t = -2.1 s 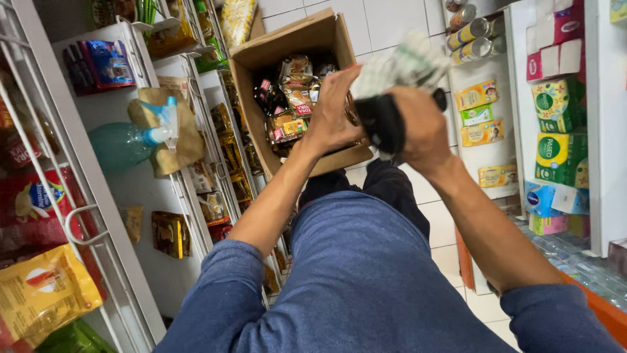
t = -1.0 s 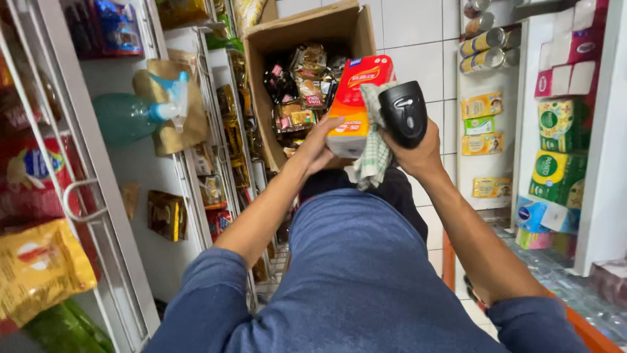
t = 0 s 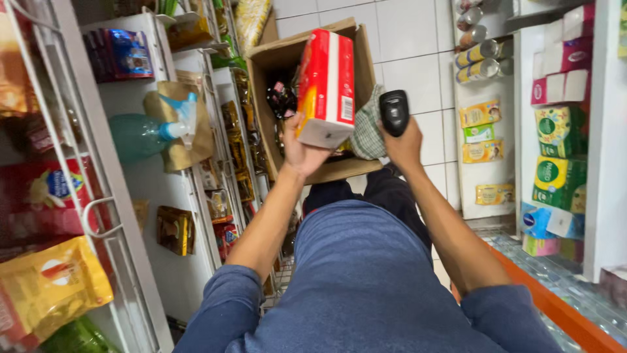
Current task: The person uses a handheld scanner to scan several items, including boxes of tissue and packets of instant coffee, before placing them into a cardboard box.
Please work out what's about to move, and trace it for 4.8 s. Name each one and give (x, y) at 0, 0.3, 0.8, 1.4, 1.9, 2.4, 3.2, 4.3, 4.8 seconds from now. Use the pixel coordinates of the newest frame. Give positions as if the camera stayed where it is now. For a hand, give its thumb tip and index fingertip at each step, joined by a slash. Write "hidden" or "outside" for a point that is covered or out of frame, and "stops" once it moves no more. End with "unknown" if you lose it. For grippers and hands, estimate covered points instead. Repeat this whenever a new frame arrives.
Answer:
black handheld barcode scanner: (394, 112) (408, 142) (424, 154) (530, 180) outside outside outside (473, 121) (348, 118)
green and white checked cloth: (368, 127) (387, 131) (387, 131) (387, 131) (387, 131) (387, 131) (387, 131) (387, 131) (326, 144)
red and orange tissue pack: (326, 88) (344, 90) (364, 98) (502, 139) outside outside outside hidden hidden
left hand: (298, 115)/(329, 103) (305, 115)/(338, 108) (325, 119)/(352, 112) (462, 177)/(475, 97) (609, 146)/(599, 81) outside outside (426, 119)/(428, 111) (336, 166)/(325, 143)
right hand: (378, 125)/(392, 119) (395, 163)/(397, 154) (407, 177)/(410, 170) (488, 184)/(521, 162) (612, 225)/outside outside outside (450, 134)/(448, 126) (338, 138)/(344, 131)

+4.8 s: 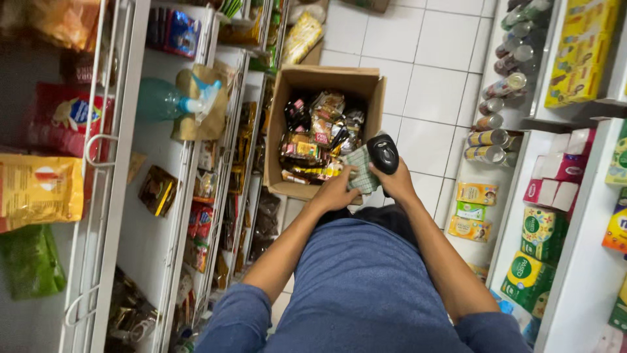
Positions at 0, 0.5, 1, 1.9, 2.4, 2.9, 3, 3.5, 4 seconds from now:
black handheld barcode scanner: (383, 154) (390, 137) (384, 88) (381, 106) (403, 102) (408, 82) (406, 83) (397, 90) (423, 86)
green and white checked cloth: (360, 170) (369, 155) (355, 110) (354, 117) (370, 110) (374, 93) (375, 95) (373, 99) (398, 100)
strip of gold Torabika coffee sachets: (326, 116) (326, 116) (326, 116) (322, 92) (323, 80) (329, 90) (329, 92) (350, 86) (366, 83)
left hand: (358, 192)/(354, 169) (370, 171)/(359, 137) (344, 124)/(337, 121) (326, 119)/(324, 112) (333, 99)/(335, 101) (316, 109)/(318, 107) (312, 107)/(311, 105) (355, 107)/(362, 111) (358, 114)/(362, 115)
right hand: (369, 168)/(376, 163) (383, 155)/(383, 149) (374, 106)/(377, 91) (367, 124)/(370, 120) (385, 118)/(388, 111) (389, 98)/(392, 81) (389, 99)/(391, 83) (379, 111)/(382, 98) (405, 105)/(408, 92)

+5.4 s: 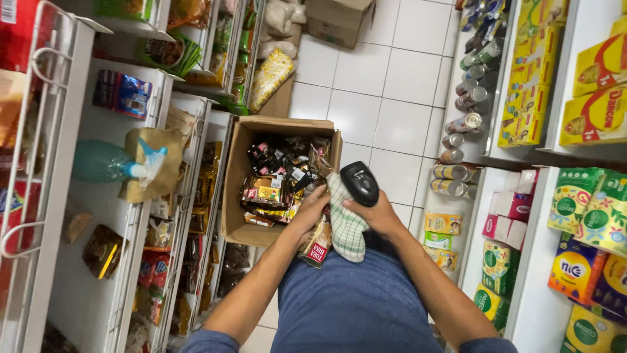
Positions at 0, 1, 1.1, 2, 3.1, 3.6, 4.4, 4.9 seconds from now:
black handheld barcode scanner: (360, 183) (308, 183) (298, 197) (321, 174) (336, 172) (331, 177) (354, 171) (357, 173)
green and white checked cloth: (346, 221) (303, 212) (302, 229) (307, 206) (330, 211) (323, 214) (334, 202) (335, 203)
strip of gold Torabika coffee sachets: (318, 221) (274, 232) (274, 243) (261, 230) (292, 219) (287, 227) (300, 195) (296, 187)
left hand: (332, 190)/(337, 182) (281, 218)/(280, 206) (284, 221)/(283, 226) (247, 224)/(262, 198) (275, 202)/(289, 186) (286, 223)/(277, 200) (295, 204)/(293, 193) (279, 177)/(285, 175)
right hand: (344, 201)/(346, 186) (304, 206)/(305, 185) (296, 219)/(294, 198) (308, 195)/(315, 190) (328, 195)/(325, 173) (323, 201)/(321, 181) (341, 188)/(341, 173) (343, 187)/(342, 175)

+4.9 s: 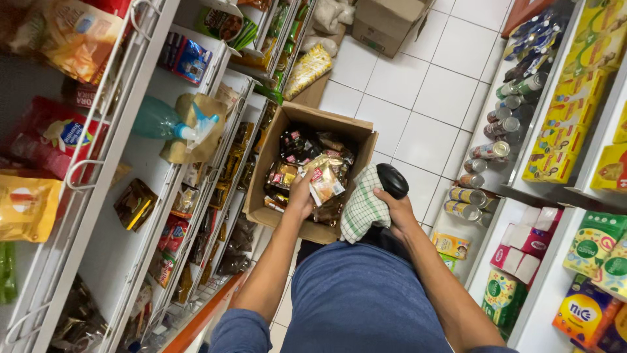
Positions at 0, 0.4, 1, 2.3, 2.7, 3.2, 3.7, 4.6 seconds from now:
black handheld barcode scanner: (392, 181) (387, 179) (376, 174) (350, 178) (354, 182) (349, 149) (358, 141) (337, 180)
green and white checked cloth: (363, 206) (355, 203) (353, 199) (326, 207) (331, 194) (285, 176) (348, 169) (363, 205)
strip of gold Torabika coffee sachets: (324, 183) (333, 163) (354, 147) (300, 146) (272, 164) (309, 187) (322, 180) (333, 252)
left hand: (311, 170)/(316, 170) (332, 177)/(335, 176) (348, 165)/(360, 170) (300, 158)/(309, 144) (269, 181)/(280, 167) (295, 211)/(297, 202) (330, 193)/(317, 192) (327, 266)/(311, 256)
right hand: (375, 191)/(376, 181) (365, 193)/(370, 185) (363, 185)/(377, 173) (336, 191)/(347, 181) (338, 187)/(335, 183) (332, 161)/(324, 152) (353, 164)/(346, 149) (347, 194)/(335, 183)

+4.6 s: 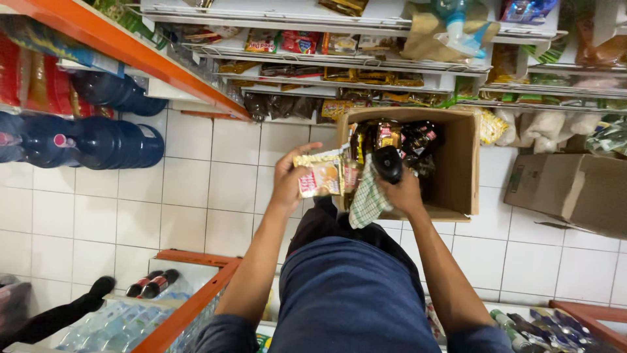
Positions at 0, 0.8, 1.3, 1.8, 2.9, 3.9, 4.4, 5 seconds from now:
black handheld barcode scanner: (387, 165) (370, 167) (376, 174) (392, 173) (363, 150) (359, 160) (387, 147) (389, 162)
green and white checked cloth: (367, 196) (336, 200) (342, 206) (361, 212) (342, 191) (345, 193) (361, 190) (358, 238)
strip of gold Torabika coffee sachets: (323, 174) (310, 170) (327, 174) (311, 170) (311, 209) (302, 224) (329, 216) (357, 194)
left hand: (309, 171)/(315, 154) (285, 170)/(280, 152) (333, 192)/(322, 168) (335, 194)/(330, 171) (297, 209)/(296, 210) (268, 227)/(273, 223) (276, 217)/(276, 219) (343, 188)/(340, 176)
right hand: (375, 178)/(384, 164) (358, 181)/(364, 173) (363, 188)/(367, 182) (380, 188)/(384, 183) (355, 170)/(358, 161) (350, 179)/(350, 172) (385, 176)/(372, 170) (384, 186)/(370, 183)

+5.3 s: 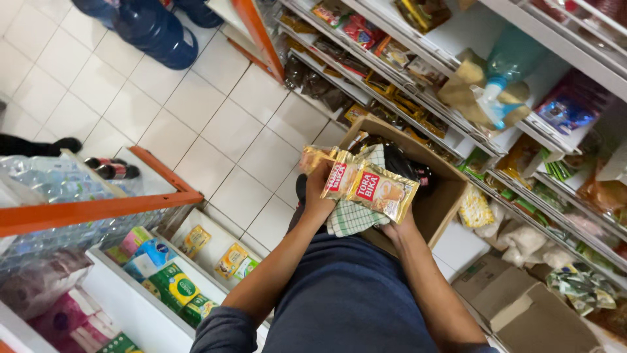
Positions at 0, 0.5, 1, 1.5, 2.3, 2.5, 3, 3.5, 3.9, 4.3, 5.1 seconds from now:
black handheld barcode scanner: (398, 163) (385, 162) (345, 171) (319, 154) (351, 151) (354, 149) (327, 139) (297, 144) (265, 138) (232, 160) (249, 137)
green and white checked cloth: (355, 211) (348, 195) (327, 194) (312, 190) (337, 176) (343, 163) (373, 168) stops
strip of gold Torabika coffee sachets: (361, 182) (342, 180) (291, 168) (260, 158) (261, 123) (261, 121) (254, 117) (247, 121) (232, 145) (172, 162) (210, 200)
left hand: (342, 176)/(339, 169) (312, 180)/(328, 170) (298, 185)/(300, 172) (248, 163)/(262, 150) (248, 129)/(264, 120) (244, 124)/(267, 119) (236, 115)/(264, 113) (220, 120)/(252, 122) (237, 165)/(242, 149) (185, 187)/(190, 177) (201, 253)/(205, 243)
right hand: (392, 182)/(377, 175) (365, 179)/(362, 169) (322, 191)/(326, 171) (297, 169)/(306, 159) (330, 161)/(337, 157) (336, 156)/(343, 153) (308, 149)/(318, 138) (279, 154)/(285, 147) (248, 155)/(251, 142) (220, 181)/(223, 165) (242, 154)/(242, 148)

